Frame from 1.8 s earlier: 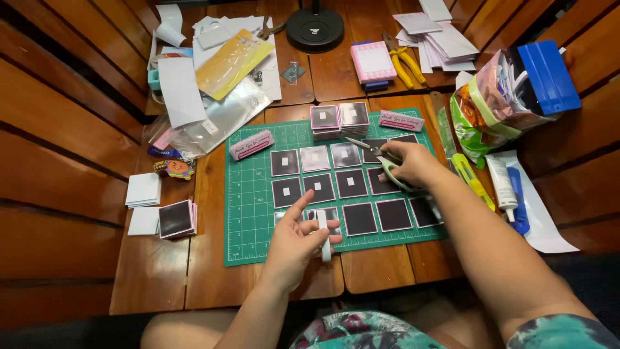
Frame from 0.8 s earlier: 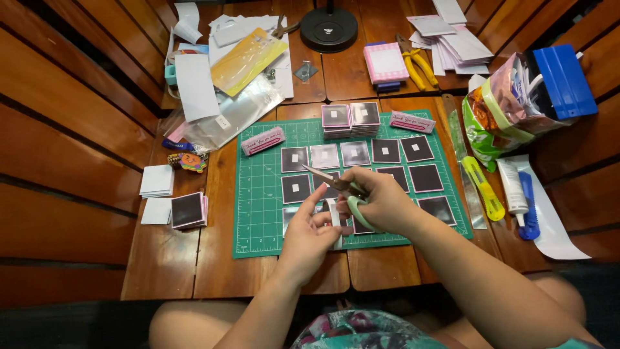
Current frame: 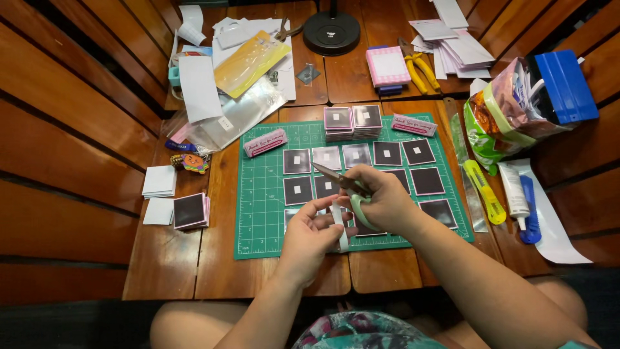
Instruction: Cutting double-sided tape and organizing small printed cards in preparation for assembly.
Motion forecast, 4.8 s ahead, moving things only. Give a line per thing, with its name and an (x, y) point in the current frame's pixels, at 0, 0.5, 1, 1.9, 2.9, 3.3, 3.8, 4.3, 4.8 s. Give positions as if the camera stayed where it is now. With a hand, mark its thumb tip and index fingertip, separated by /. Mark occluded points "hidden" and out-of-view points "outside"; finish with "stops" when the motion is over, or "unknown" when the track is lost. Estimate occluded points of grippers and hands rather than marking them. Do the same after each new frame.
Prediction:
green-handled scissors: (351, 186) (379, 184) (383, 205) (381, 204) (377, 205) (377, 203) (373, 182) (335, 201) (338, 196)
right hand: (337, 202)/(339, 187) (369, 204)/(369, 172) (395, 237)/(379, 200) (391, 235)/(371, 199) (388, 237)/(368, 198) (388, 236)/(371, 202) (380, 205)/(364, 180) (346, 198)/(332, 191) (352, 199)/(337, 187)

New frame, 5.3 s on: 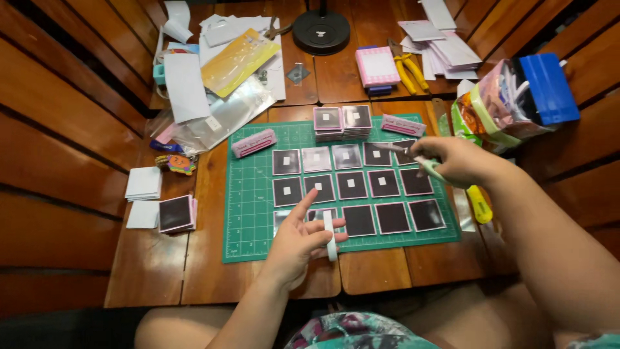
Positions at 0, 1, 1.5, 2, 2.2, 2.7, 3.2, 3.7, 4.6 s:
green-handled scissors: (415, 157) (414, 152) (422, 151) (355, 197) (352, 199) (354, 192) (361, 178) (397, 201) (380, 209)
white double-sided tape roll: (330, 237) (331, 234) (335, 232) (340, 223) (339, 225) (345, 230) (344, 232) (342, 239) (341, 243)
left hand: (334, 234)/(316, 189) (335, 231)/(317, 190) (340, 234)/(320, 190) (346, 232)/(327, 185) (344, 231)/(325, 189) (353, 232)/(341, 195) (345, 229)/(339, 199) (346, 233)/(340, 204) (345, 238)/(342, 206)
right hand: (425, 168)/(410, 157) (410, 180)/(413, 150) (409, 164)/(418, 146) (352, 213)/(345, 200) (351, 212)/(346, 202) (360, 195)/(343, 186) (352, 192)/(355, 169) (405, 231)/(386, 199) (390, 241)/(372, 210)

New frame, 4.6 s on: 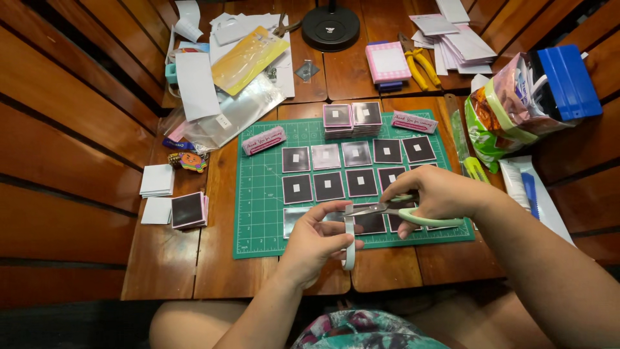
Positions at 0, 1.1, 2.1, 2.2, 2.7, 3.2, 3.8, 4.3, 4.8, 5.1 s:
green-handled scissors: (389, 208) (375, 181) (414, 178) (437, 177) (437, 191) (447, 182) (387, 192) (367, 194) (388, 177) (414, 201)
white double-sided tape roll: (350, 242) (355, 244) (348, 238) (347, 239) (354, 238) (357, 238) (362, 234) (358, 239) (354, 238) (352, 237)
small white tape piece: hidden (348, 199) hidden hidden hidden (439, 210) stops
left hand: (354, 237)/(351, 205) (359, 239)/(350, 197) (353, 232)/(333, 193) (352, 232)/(331, 194) (358, 230)/(339, 193) (362, 232)/(345, 194) (372, 238)/(355, 194) (362, 231)/(358, 202) (357, 232)/(353, 206) (356, 230)/(352, 205)
right hand: (400, 240)/(381, 209) (377, 196)/(363, 180) (412, 194)/(402, 175) (434, 195)/(427, 177) (439, 209)/(434, 195) (436, 204)/(448, 181) (374, 212)/(373, 196) (369, 208)/(362, 198) (382, 198)/(374, 167) (417, 230)/(399, 195)

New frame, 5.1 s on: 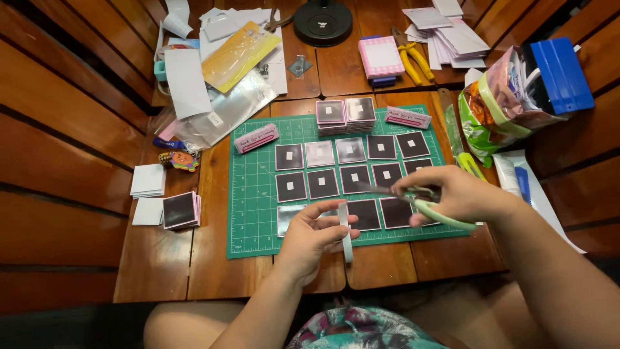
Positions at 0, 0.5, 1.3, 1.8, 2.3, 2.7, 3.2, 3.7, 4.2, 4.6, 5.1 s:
green-handled scissors: (407, 198) (395, 207) (392, 206) (396, 176) (350, 189) (371, 189) (397, 193) (392, 189) (396, 172) (359, 196) (362, 189)
small white tape piece: hidden hidden hidden (343, 200) hidden hidden hidden (397, 209) stops
left hand: (349, 229)/(345, 203) (353, 230)/(348, 201) (352, 232)/(349, 202) (352, 233)/(345, 200) (352, 233)/(346, 200) (355, 236)/(341, 191) (354, 233)/(339, 191) (355, 235)/(341, 193) (356, 239)/(340, 192) (356, 235)/(340, 191) (355, 233)/(349, 208)
right hand: (411, 227)/(393, 192) (410, 243)/(389, 200) (406, 238)/(387, 202) (391, 200)/(381, 176) (358, 200)/(349, 184) (369, 202)/(361, 179) (401, 204)/(393, 195) (391, 211)/(390, 189) (384, 192)/(389, 178) (353, 218)/(352, 201) (352, 207)/(355, 192)

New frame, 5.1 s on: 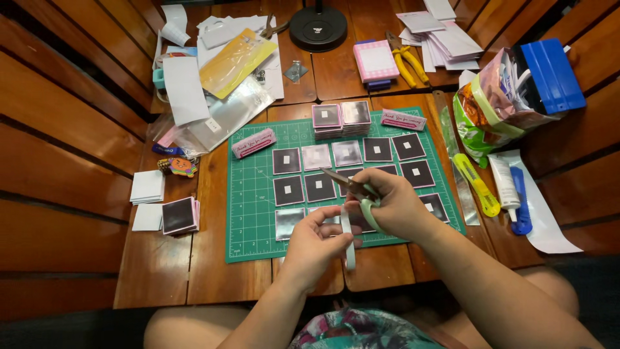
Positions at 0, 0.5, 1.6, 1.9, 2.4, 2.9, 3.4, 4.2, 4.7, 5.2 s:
green-handled scissors: (358, 191) (355, 190) (391, 208) (387, 208) (386, 209) (378, 174) (346, 200) (357, 198) (355, 184) (358, 182)
white double-sided tape roll: (349, 241) (350, 246) (346, 248) (346, 249) (346, 250) (349, 253) (349, 252) (325, 244) stops
small white tape piece: hidden hidden hidden hidden hidden (343, 205) (350, 210) (360, 216) stops
left hand: (353, 235)/(346, 210) (353, 235)/(347, 204) (350, 237)/(343, 205) (350, 237)/(343, 206) (351, 237)/(343, 206) (353, 240)/(344, 201) (352, 238)/(343, 206) (325, 229)/(295, 190) (327, 230)/(302, 192) (330, 234)/(306, 196)
right hand: (348, 209)/(351, 195) (351, 201)/(351, 191) (404, 241)/(381, 207) (401, 241)/(379, 208) (399, 239)/(380, 211) (381, 193)/(368, 173) (363, 205)/(346, 193) (361, 213)/(353, 199) (349, 215)/(357, 182) (353, 211)/(364, 179)

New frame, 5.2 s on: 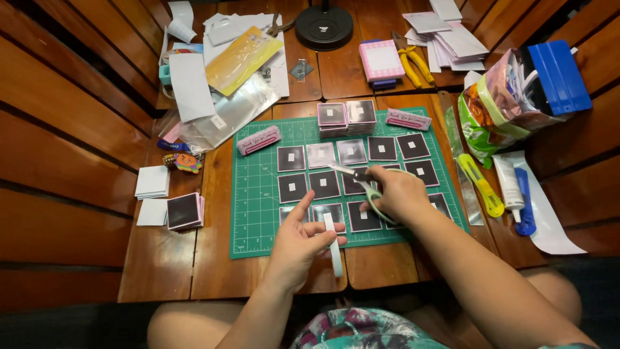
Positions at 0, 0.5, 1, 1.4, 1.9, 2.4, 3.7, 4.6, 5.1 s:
green-handled scissors: (363, 181) (353, 185) (347, 188) (348, 187) (365, 177) (390, 212) (392, 202) (328, 202) (329, 194)
white double-sided tape roll: (333, 245) (339, 238) (342, 242) (343, 244) (340, 244) (339, 243) (337, 244) (337, 246) (310, 256)
left hand: (335, 232)/(311, 194) (346, 232)/(322, 189) (346, 237)/(327, 193) (345, 230)/(341, 200) (342, 231)/(339, 206) (342, 230)/(339, 205) (339, 230)/(333, 198) (340, 231)/(332, 201) (309, 240)/(283, 203)
right hand: (357, 210)/(368, 178) (343, 207)/(346, 190) (336, 212)/(338, 192) (333, 210)/(336, 191) (364, 199)/(359, 171) (396, 245)/(382, 202) (407, 238)/(381, 200) (339, 201)/(323, 192) (333, 207)/(323, 198)

